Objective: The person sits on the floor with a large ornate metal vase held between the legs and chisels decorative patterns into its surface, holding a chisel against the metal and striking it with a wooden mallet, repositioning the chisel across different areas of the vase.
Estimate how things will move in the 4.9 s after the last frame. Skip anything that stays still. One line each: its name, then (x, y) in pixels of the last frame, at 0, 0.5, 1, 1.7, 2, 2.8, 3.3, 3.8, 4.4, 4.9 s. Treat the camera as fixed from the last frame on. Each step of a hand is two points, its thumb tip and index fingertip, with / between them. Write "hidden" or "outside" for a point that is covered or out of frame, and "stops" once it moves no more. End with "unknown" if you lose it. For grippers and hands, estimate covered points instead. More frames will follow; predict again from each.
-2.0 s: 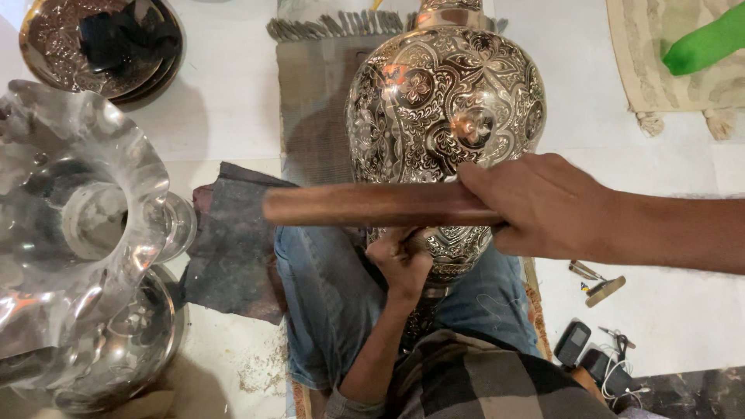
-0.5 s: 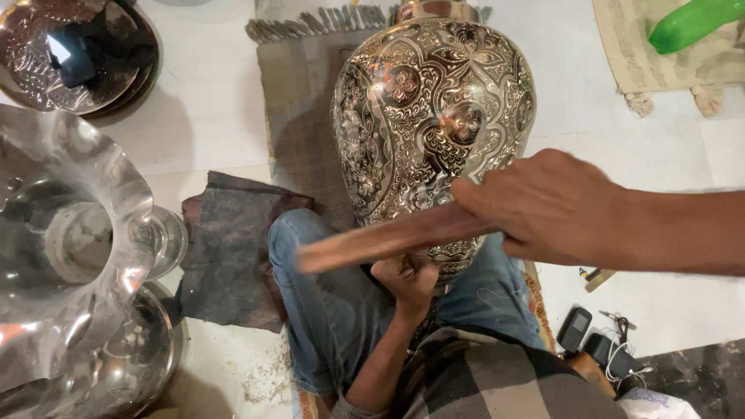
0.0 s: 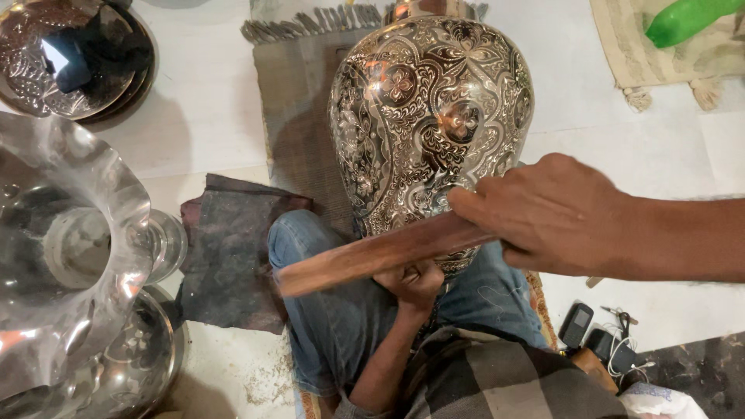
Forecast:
wooden mallet stick: (390, 249) (414, 251) (494, 209) (560, 230) (577, 235) (582, 234) (586, 228) (529, 226) (523, 187) (606, 166)
small dark metal chisel: (412, 272) (441, 286) (482, 305) (525, 307) (528, 305) (524, 301) (528, 286) (468, 76) (495, 93) (499, 112)
left hand: (421, 251)/(419, 242) (432, 255)/(427, 247) (472, 309)/(478, 298) (513, 350)/(536, 338) (516, 351)/(541, 334) (510, 335)/(526, 320) (493, 306)/(512, 284) (440, 99)/(467, 55) (447, 102)/(498, 77) (461, 113)/(502, 103)
right hand: (515, 235)/(488, 202) (508, 245)/(482, 213) (498, 301)/(491, 268) (516, 308)/(526, 283) (517, 307)/(525, 287) (508, 298)/(519, 276) (506, 288)/(521, 270) (490, 289)/(498, 273) (492, 251)/(501, 233) (528, 201)/(547, 200)

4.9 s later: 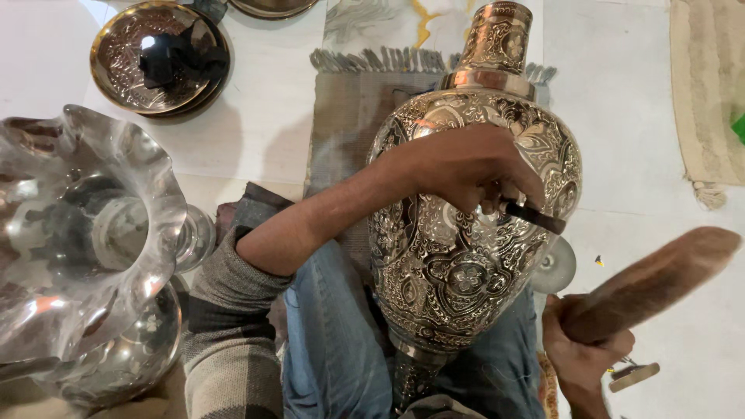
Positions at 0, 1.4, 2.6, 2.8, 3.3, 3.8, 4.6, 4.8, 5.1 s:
wooden mallet stick: (646, 286) (598, 201) (661, 126) (624, 139) (579, 130) (532, 138) (509, 108) (500, 99) (481, 138)
small dark metal chisel: (531, 215) (521, 205) (506, 180) (505, 184) (495, 172) (484, 167) (466, 163) (464, 166) (446, 172)
left hand: (491, 205)/(535, 209) (475, 197)/(522, 196) (461, 188)/(500, 171) (460, 190)/(502, 172) (450, 184)/(488, 163) (441, 187)/(476, 159) (440, 189)/(457, 158) (440, 190)/(455, 161) (432, 196)/(445, 169)
right hand: (551, 298)/(572, 303) (566, 265)/(584, 269) (581, 246)/(595, 229) (582, 247)/(600, 227) (580, 236)/(598, 217) (589, 223)/(605, 195) (588, 205)/(595, 168) (587, 204)/(592, 168) (581, 192)/(582, 157)

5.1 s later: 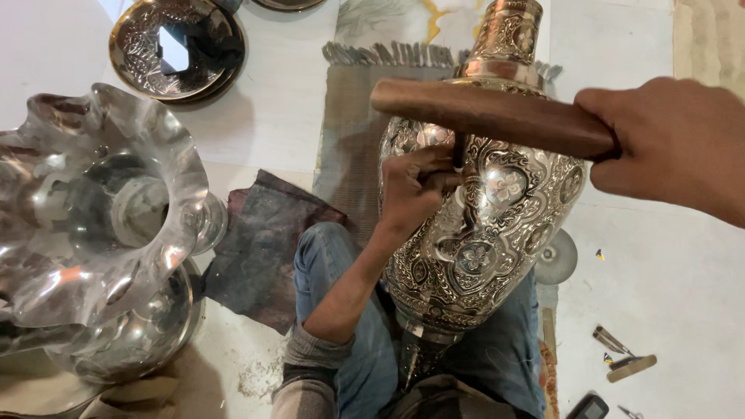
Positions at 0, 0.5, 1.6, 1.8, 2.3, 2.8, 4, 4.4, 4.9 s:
wooden mallet stick: (495, 118) (437, 71) (409, 109) (406, 107) (426, 136) (383, 148) (390, 170) (383, 175) (414, 114)
small dark metal chisel: (460, 151) (444, 151) (428, 163) (428, 166) (425, 172) (422, 182) (421, 193) (423, 194) (408, 174)
left hand: (446, 174)/(459, 148) (445, 179)/(445, 151) (443, 184)/(433, 161) (443, 185)/(435, 163) (444, 189)/(437, 172) (440, 194)/(435, 179) (445, 199)/(447, 194) (447, 201)/(448, 198) (438, 190)/(429, 163)
right hand: (588, 167)/(590, 135) (560, 156)/(555, 116) (526, 158)/(502, 80) (528, 155)/(517, 100) (514, 161)/(510, 113) (506, 170)/(505, 133) (495, 184)/(491, 153) (482, 179)/(490, 160) (501, 210)/(507, 178)

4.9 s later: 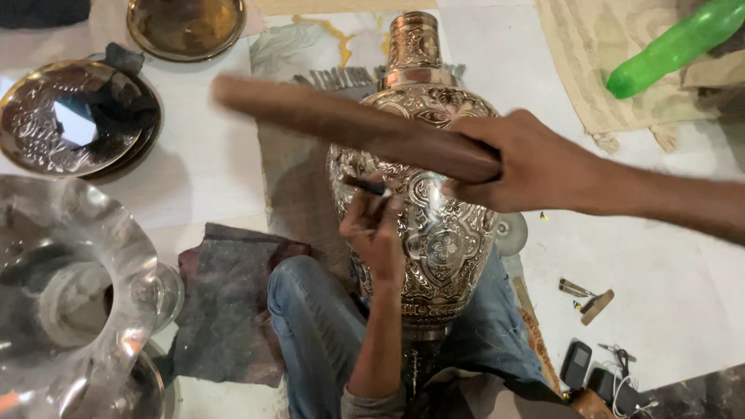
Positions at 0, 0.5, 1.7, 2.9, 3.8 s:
wooden mallet stick: (359, 128) (483, 140) (425, 140) (377, 142) (387, 154)
small dark metal chisel: (365, 185) (421, 173) (410, 178) (410, 193) (411, 201)
left hand: (397, 193)/(383, 170) (419, 194)/(422, 175) (419, 198)/(410, 174) (419, 206)/(413, 189) (413, 208)/(411, 193)
right hand: (459, 194)/(455, 166) (533, 226)/(527, 184) (545, 169)/(537, 136) (514, 180)/(496, 145) (530, 182)/(509, 147)

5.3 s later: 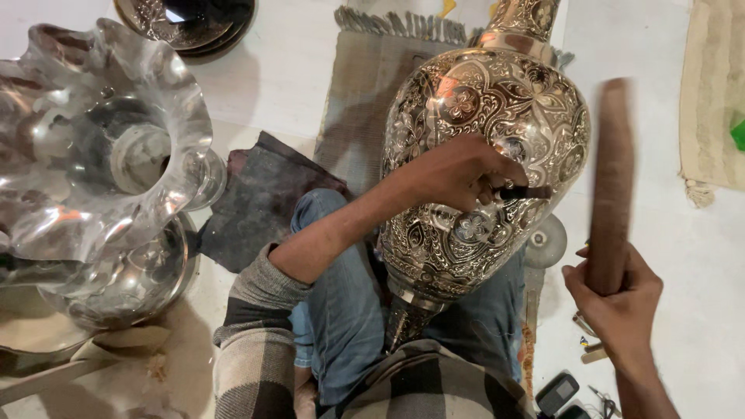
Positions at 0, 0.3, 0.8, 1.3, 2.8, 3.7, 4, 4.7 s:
wooden mallet stick: (610, 189) (582, 188) (624, 175) (559, 174) (543, 243) (598, 248) (551, 211) (517, 198)
small dark metal chisel: (523, 193) (522, 195) (519, 193) (510, 188) (499, 225) (493, 214) (491, 212) (481, 200)
left hand: (480, 197)/(519, 186) (480, 198)/(514, 190) (475, 197)/(517, 185) (465, 197)/(510, 179) (462, 213)/(498, 223) (449, 205)/(495, 207) (448, 208)/(490, 202) (451, 204)/(483, 195)
right hand: (569, 271)/(588, 264) (567, 263)/(587, 256) (569, 263)/(586, 251) (580, 256)/(594, 240) (526, 288)/(539, 294) (534, 280)/(550, 279) (536, 278)/(554, 269) (545, 268)/(564, 258)

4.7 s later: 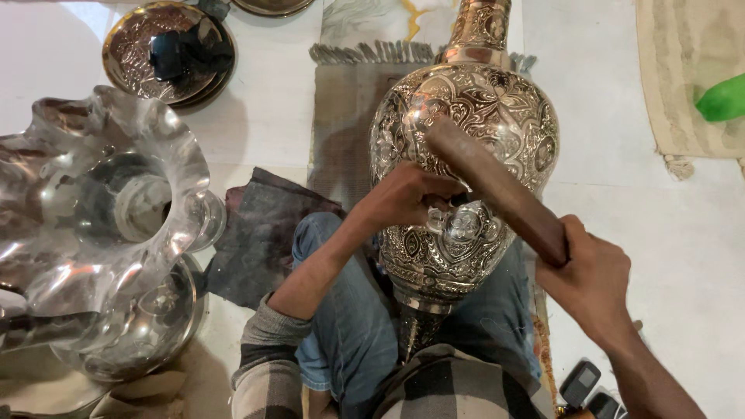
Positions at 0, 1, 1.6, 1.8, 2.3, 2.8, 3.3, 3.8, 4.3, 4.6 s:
wooden mallet stick: (498, 192) (484, 164) (451, 132) (446, 127) (420, 152) (440, 180) (400, 134) (397, 166) (386, 174) (356, 151)
small dark metal chisel: (464, 198) (449, 190) (434, 188) (428, 189) (416, 192) (421, 198) (412, 192) (405, 195) (407, 201) (401, 199)
left hand: (438, 206)/(466, 193) (424, 212)/(448, 181) (419, 201)/(429, 184) (415, 201)/(429, 184) (409, 208)/(421, 185) (412, 198)/(422, 181) (413, 205)/(412, 182) (408, 206)/(406, 185) (411, 212)/(405, 189) (412, 212)/(404, 193)
right hand: (534, 253)/(550, 241) (537, 234)/(550, 210) (528, 214)/(529, 186) (521, 211)/(519, 183) (512, 200)/(507, 167) (516, 216)/(517, 185) (505, 195)/(503, 162) (479, 190)/(470, 159) (461, 178)/(447, 146) (458, 182)/(449, 153)

